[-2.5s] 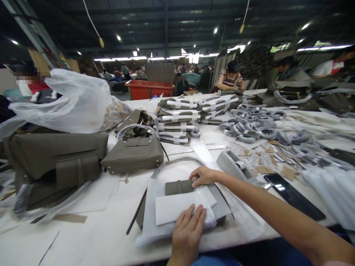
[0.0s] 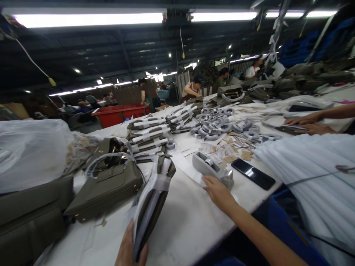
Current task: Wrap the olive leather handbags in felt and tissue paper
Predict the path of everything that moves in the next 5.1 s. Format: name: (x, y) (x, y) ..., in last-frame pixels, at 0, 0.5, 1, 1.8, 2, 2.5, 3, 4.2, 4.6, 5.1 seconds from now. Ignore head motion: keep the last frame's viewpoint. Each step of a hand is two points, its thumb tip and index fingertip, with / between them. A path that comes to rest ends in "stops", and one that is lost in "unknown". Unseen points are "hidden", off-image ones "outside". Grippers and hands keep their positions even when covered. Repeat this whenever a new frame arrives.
olive handbag with white felt and tissue padding: (152, 205) (155, 204) (155, 200) (157, 195) (165, 189) (176, 214) (174, 216) (178, 213) (177, 211) (180, 212)
white tissue paper strip: (194, 173) (198, 181) (193, 195) (179, 245) (185, 256) (167, 198) (154, 204) (167, 242) (166, 232) (168, 218)
left hand: (139, 239)/(131, 223) (143, 238)/(134, 222) (143, 237)/(132, 220) (146, 233)/(139, 217) (151, 231)/(148, 215) (171, 250)/(179, 235) (173, 250)/(179, 234) (162, 251)/(164, 231) (170, 252)/(174, 234) (169, 252)/(174, 234)
right hand: (205, 187)/(199, 181) (203, 186)/(202, 188) (188, 204)/(188, 207) (164, 242)/(157, 216) (167, 241)/(161, 232) (161, 193)/(161, 189) (145, 189)/(149, 192) (180, 258)/outside (174, 236)/(167, 236) (165, 202)/(165, 202)

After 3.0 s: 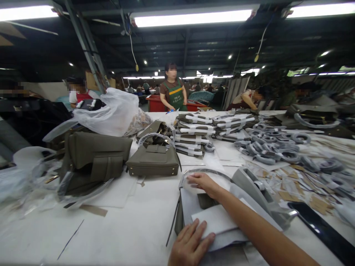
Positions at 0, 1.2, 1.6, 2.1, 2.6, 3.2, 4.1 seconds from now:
white tissue paper strip: (190, 194) (201, 234) (201, 224) (198, 213) (195, 211) (211, 254) (208, 254)
left hand: (206, 244)/(214, 235) (192, 238)/(199, 223) (200, 243)/(208, 231) (199, 243)/(208, 231) (198, 241)/(208, 229) (191, 238)/(207, 227) (193, 238)/(207, 225)
right hand: (186, 176)/(186, 180) (214, 257)/(204, 258) (212, 233)/(205, 228) (199, 197)/(197, 197) (189, 194)/(188, 192) (231, 252)/(221, 246) (215, 249)/(215, 241)

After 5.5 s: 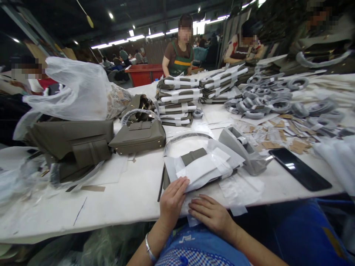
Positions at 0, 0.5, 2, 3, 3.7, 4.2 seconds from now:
white tissue paper strip: (190, 203) (193, 209) (177, 172) (191, 203) (187, 195) (180, 176)
right hand: (198, 214)/(189, 212) (201, 228)/(194, 231) (177, 165)/(175, 167) (204, 218)/(191, 216) (198, 191)/(188, 192) (183, 171)/(182, 174)

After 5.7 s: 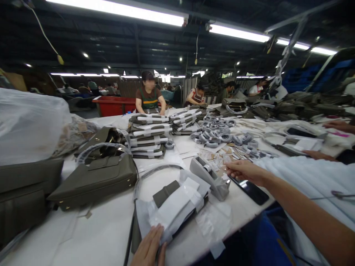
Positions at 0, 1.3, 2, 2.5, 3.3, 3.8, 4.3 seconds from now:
olive handbag with white felt and tissue padding: (171, 207) (168, 209) (161, 214) (164, 214) (169, 214) (173, 200) (171, 210)
white tissue paper strip: (155, 218) (152, 220) (145, 223) (146, 222) (148, 219) (152, 207) (153, 220)
right hand: (222, 164)/(225, 171) (183, 218)/(184, 220) (156, 221)/(155, 221) (155, 222)/(152, 214) (155, 223)/(140, 202) (149, 212)/(143, 201) (174, 182)/(170, 179)

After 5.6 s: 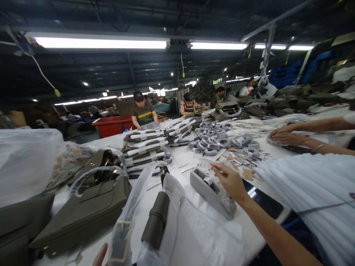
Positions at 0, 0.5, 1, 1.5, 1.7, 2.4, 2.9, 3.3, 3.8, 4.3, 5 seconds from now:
olive handbag with white felt and tissue padding: hidden hidden (151, 233) outside outside outside (157, 259) (166, 245) (163, 265) (160, 262) outside
coiled strap wrapped in tissue: hidden (211, 149) (209, 150) (150, 223) (144, 221) (146, 205) (142, 201) (146, 206) stops
small brown paper tag: hidden hidden hidden hidden hidden hidden hidden hidden hidden (231, 167) (164, 207)
right hand: (215, 169)/(211, 165) (208, 145)/(209, 143) (207, 154)/(204, 150) (146, 238)/(141, 220) (139, 229)/(135, 216) (144, 205)/(135, 199) (213, 179)/(208, 177) (228, 190)/(231, 190) (230, 187)/(229, 187) (227, 169)/(226, 166) (169, 216)/(165, 214)

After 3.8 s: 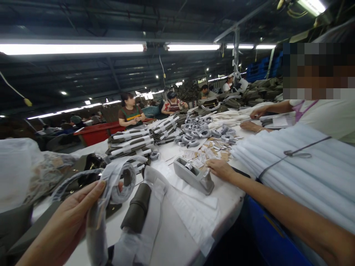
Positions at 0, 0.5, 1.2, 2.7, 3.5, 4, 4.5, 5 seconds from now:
olive handbag with white felt and tissue padding: (134, 225) (133, 225) (113, 258) hidden (111, 265) outside outside outside
coiled strap wrapped in tissue: (122, 183) (120, 183) (118, 179) hidden (122, 178) (122, 181) (118, 187) (109, 192)
small brown paper tag: hidden (205, 150) (138, 184) (139, 188) (115, 190) (111, 193) (111, 194) (105, 197)
left hand: (110, 182)/(115, 180) (108, 181)/(114, 182) (114, 181)/(127, 184) unknown
right hand: (208, 169)/(208, 169) (201, 151)/(202, 150) (141, 189)/(140, 191) (135, 171)/(127, 190) (113, 194)/(119, 190) (112, 197)/(119, 197) (112, 199)/(124, 201) (110, 202)/(123, 206)

